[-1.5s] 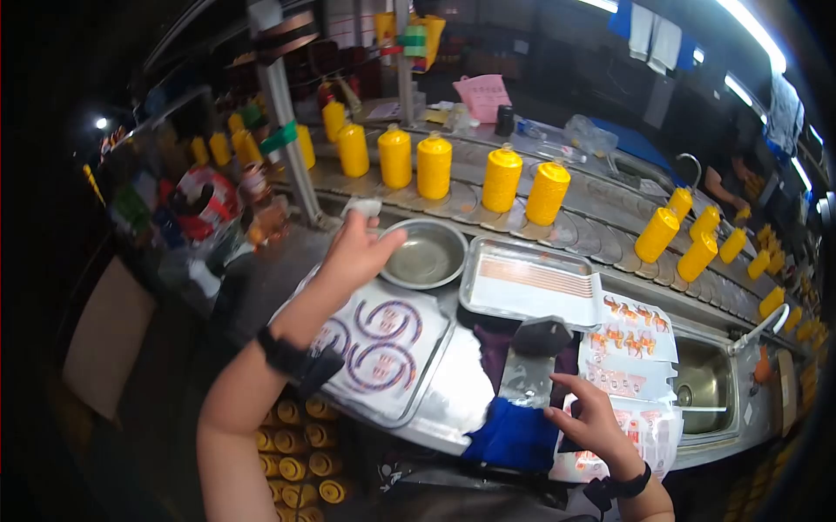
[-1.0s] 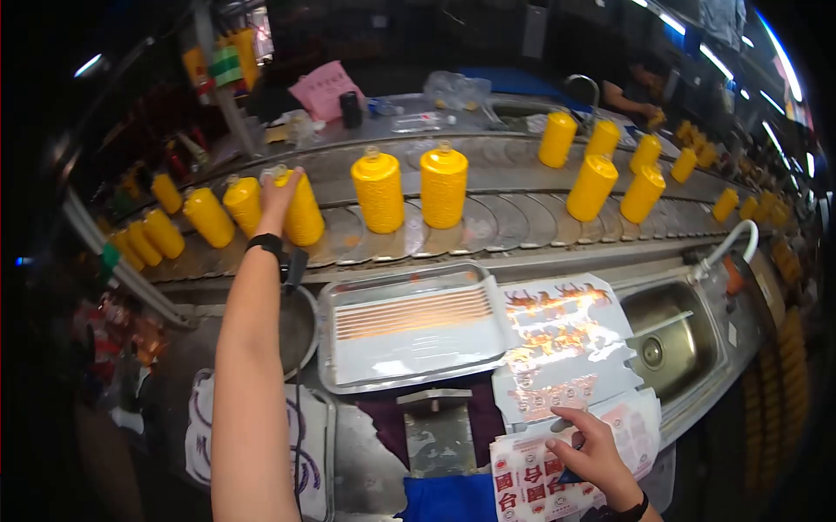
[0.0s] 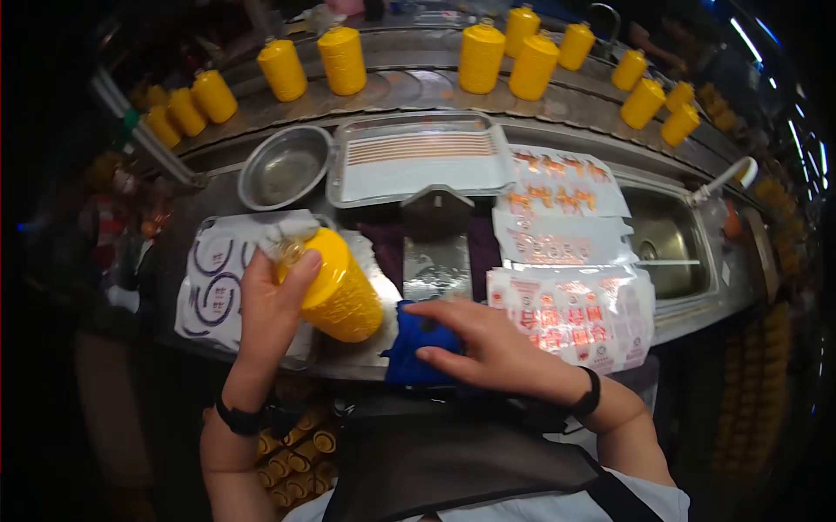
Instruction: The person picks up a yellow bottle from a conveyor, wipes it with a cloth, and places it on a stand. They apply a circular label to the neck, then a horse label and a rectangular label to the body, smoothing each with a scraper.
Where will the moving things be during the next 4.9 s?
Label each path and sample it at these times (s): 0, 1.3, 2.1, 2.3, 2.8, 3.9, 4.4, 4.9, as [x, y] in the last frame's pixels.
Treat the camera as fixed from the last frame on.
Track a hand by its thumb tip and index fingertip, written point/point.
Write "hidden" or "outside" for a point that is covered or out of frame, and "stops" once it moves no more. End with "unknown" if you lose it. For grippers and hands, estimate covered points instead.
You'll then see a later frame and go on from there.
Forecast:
yellow bottle: [332, 287] [381, 283] [339, 263] stops
curved blue patterned label: [295, 218] [295, 218] [295, 218] [295, 218] [295, 218] [295, 217] [278, 176] [284, 155]
left hand: [309, 255]/[307, 232] [404, 320]/[346, 259] [256, 261]/[255, 244] [225, 254]/[219, 240] [251, 255]/[245, 235] [258, 229]/[262, 200] [254, 177]/[275, 123] [234, 183]/[214, 127]
right hand: [423, 355]/[410, 307] [402, 332]/[400, 235] [402, 334]/[376, 215] [448, 322]/[437, 223] [448, 304]/[443, 218] [449, 287]/[444, 218] [341, 168]/[325, 131] [261, 182]/[270, 191]

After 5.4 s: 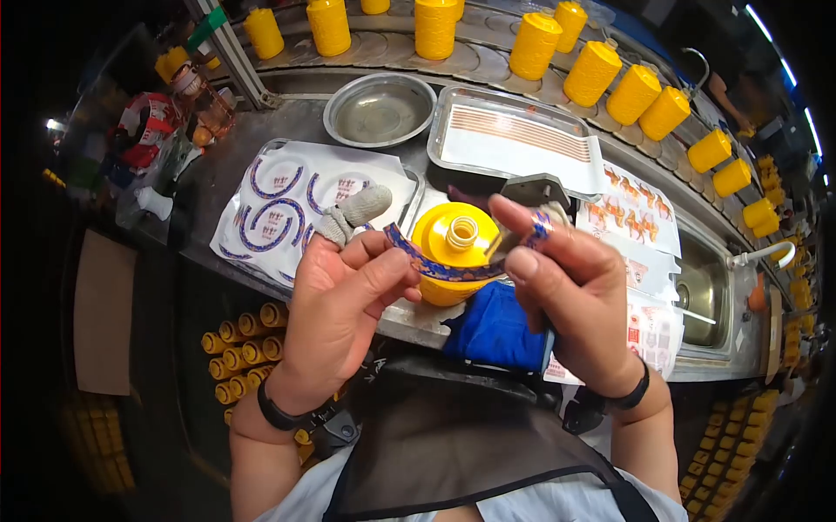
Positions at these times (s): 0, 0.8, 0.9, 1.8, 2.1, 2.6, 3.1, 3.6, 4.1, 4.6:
yellow bottle: [452, 253] [452, 253] [509, 243] [503, 207] [497, 202] [476, 190] [475, 191] [467, 187] [478, 174] [500, 196]
curved blue patterned label: [460, 273] [507, 267] [506, 270] [510, 248] [507, 244] [491, 235] [493, 230] [488, 228] [485, 223] [500, 206]
left hand: [395, 261]/[384, 206] [475, 245]/[447, 194] [500, 262]/[466, 198] [492, 220]/[469, 177] [490, 216]/[466, 173] [488, 229]/[448, 176] [489, 228]/[448, 176] [471, 218]/[435, 173] [456, 210]/[449, 178] [474, 249]/[450, 193]
right hand: [506, 262]/[491, 211] [535, 253]/[530, 201] [529, 268]/[527, 206] [523, 241]/[521, 186] [521, 235]/[517, 184] [506, 221]/[504, 173] [506, 219]/[504, 170] [499, 216]/[500, 168] [495, 210]/[495, 165] [497, 217]/[509, 166]

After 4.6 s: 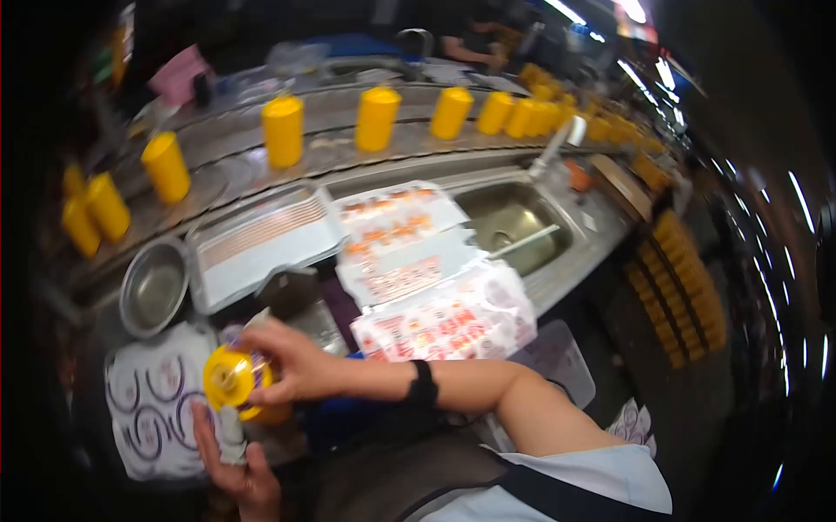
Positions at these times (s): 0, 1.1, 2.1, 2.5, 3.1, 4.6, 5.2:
yellow bottle: [243, 382] [258, 404] [256, 409] stops
curved blue patterned label: [257, 380] [264, 404] [270, 413] [267, 430] [269, 416] [270, 414] [268, 407]
left hand: [255, 443]/[207, 410] [256, 443]/[225, 363] [281, 449]/[233, 377] [268, 455]/[235, 383] [252, 440]/[227, 386] stops
right hand: [255, 399]/[237, 342] [269, 397]/[241, 365] [275, 407]/[266, 389] [285, 414]/[279, 398] [278, 429]/[261, 392] [265, 404]/[265, 388] [272, 426]/[263, 390]

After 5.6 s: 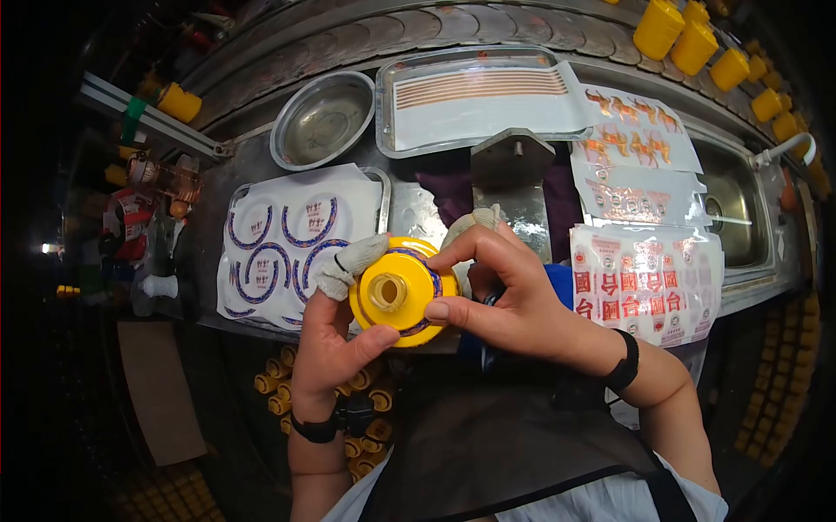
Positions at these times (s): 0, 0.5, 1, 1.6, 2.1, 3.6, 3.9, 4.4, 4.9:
yellow bottle: [404, 292] [405, 293] [406, 293] [406, 293] [405, 294] [379, 309] [374, 310] [416, 279] [408, 293]
curved blue patterned label: [436, 287] [438, 294] [438, 292] [438, 288] [439, 292] [364, 313] [366, 308] [392, 258] [396, 302]
left hand: [394, 335]/[377, 245] [393, 337]/[377, 247] [397, 336]/[376, 249] [400, 336]/[378, 248] [401, 337]/[376, 252] [352, 315]/[367, 254] [396, 365]/[362, 261] [441, 320]/[393, 259] [447, 332]/[368, 256]
right hand: [433, 315]/[441, 268] [435, 330]/[443, 270] [444, 319]/[446, 269] [442, 311]/[443, 272] [479, 361]/[440, 348] [439, 361]/[377, 357] [443, 367]/[380, 358] [413, 365]/[347, 313] [486, 348]/[430, 336]

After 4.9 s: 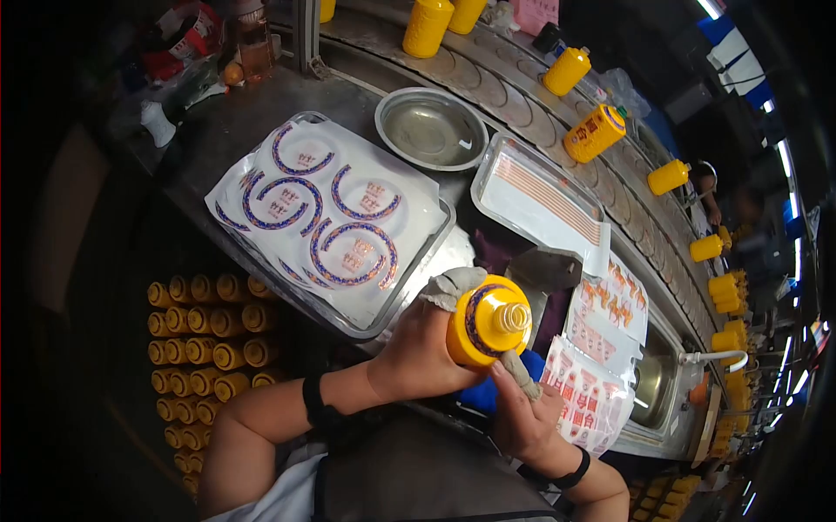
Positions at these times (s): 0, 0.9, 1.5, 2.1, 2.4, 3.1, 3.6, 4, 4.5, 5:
yellow bottle: [489, 322] [476, 309] [484, 318] [489, 313] [477, 307] [495, 305] [545, 345] [535, 334] stops
curved blue patterned label: [472, 324] [475, 294] [471, 333] [467, 308] [470, 332] [507, 271] [571, 292] [555, 287] stops
horse label: [639, 296] [639, 296] [639, 296] [639, 296] [639, 296] [639, 296] [639, 296] [639, 296] [632, 297] [620, 348]
small blue scraper: hidden hidden hidden hidden hidden hidden hidden hidden [639, 321] [625, 368]
left hand: [491, 365]/[480, 277] [477, 362]/[487, 268] [481, 362]/[499, 282] [482, 370]/[489, 319] [481, 352]/[467, 294] [503, 347]/[485, 255] [568, 352]/[538, 293] [539, 354]/[515, 273] [547, 351]/[512, 277] [544, 348]/[514, 274]
right hand: [509, 388]/[492, 362] [510, 343]/[467, 331] [502, 368]/[525, 299] [495, 365]/[518, 338] [486, 382]/[476, 358] [516, 393]/[556, 342] [523, 403]/[579, 350] [590, 348]/[599, 325] [635, 301]/[640, 308] [620, 352]/[628, 358]

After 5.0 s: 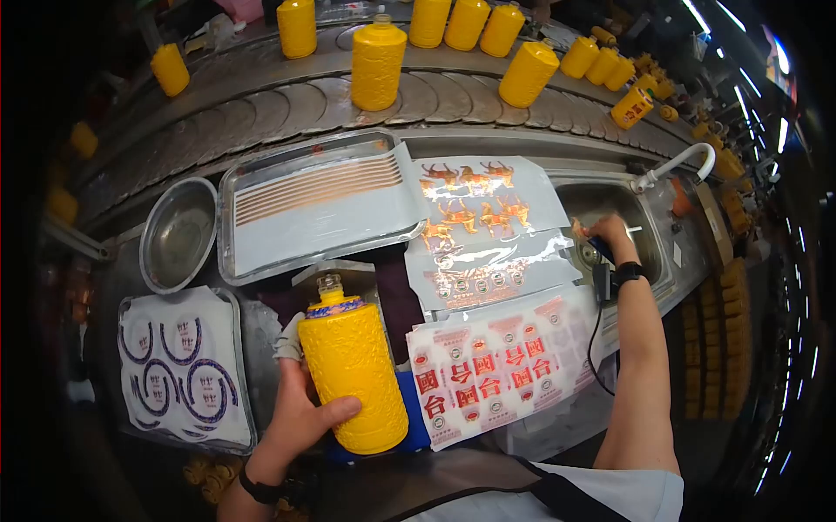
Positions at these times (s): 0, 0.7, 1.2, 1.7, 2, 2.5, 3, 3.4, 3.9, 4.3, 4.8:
yellow bottle: [351, 373] [337, 359] [329, 352] [333, 351] [333, 352] [330, 351] [333, 351] [334, 350] [341, 350] stops
curved blue patterned label: [334, 308] [318, 281] [312, 277] [317, 278] [316, 279] [315, 279] [318, 276] [320, 277] [326, 278] stops
horse label: [579, 231] [367, 329] [339, 339] [342, 343] [344, 343] [340, 343] [343, 343] [340, 345] [337, 350] [338, 351] [345, 350]
small blue scraper: [600, 247] [447, 394] [397, 393] [405, 393] [403, 392] [404, 388] [406, 386] [404, 385] [409, 387] [413, 388] [418, 390]
left hand: [357, 401]/[302, 320] [303, 360]/[275, 306] [308, 334]/[281, 291] [305, 339]/[285, 293] [306, 337]/[286, 292] [307, 339]/[288, 292] [309, 339]/[289, 295] [311, 340]/[290, 294] [313, 343]/[294, 298] stops
right hand: [581, 235]/[596, 233] [386, 331]/[392, 322] [349, 335]/[361, 316] [356, 338]/[378, 317] [353, 337]/[376, 316] [354, 338]/[375, 315] [352, 333]/[378, 315] [351, 332]/[375, 315] [363, 362]/[384, 324] [363, 365]/[385, 325] [363, 342]/[384, 319]

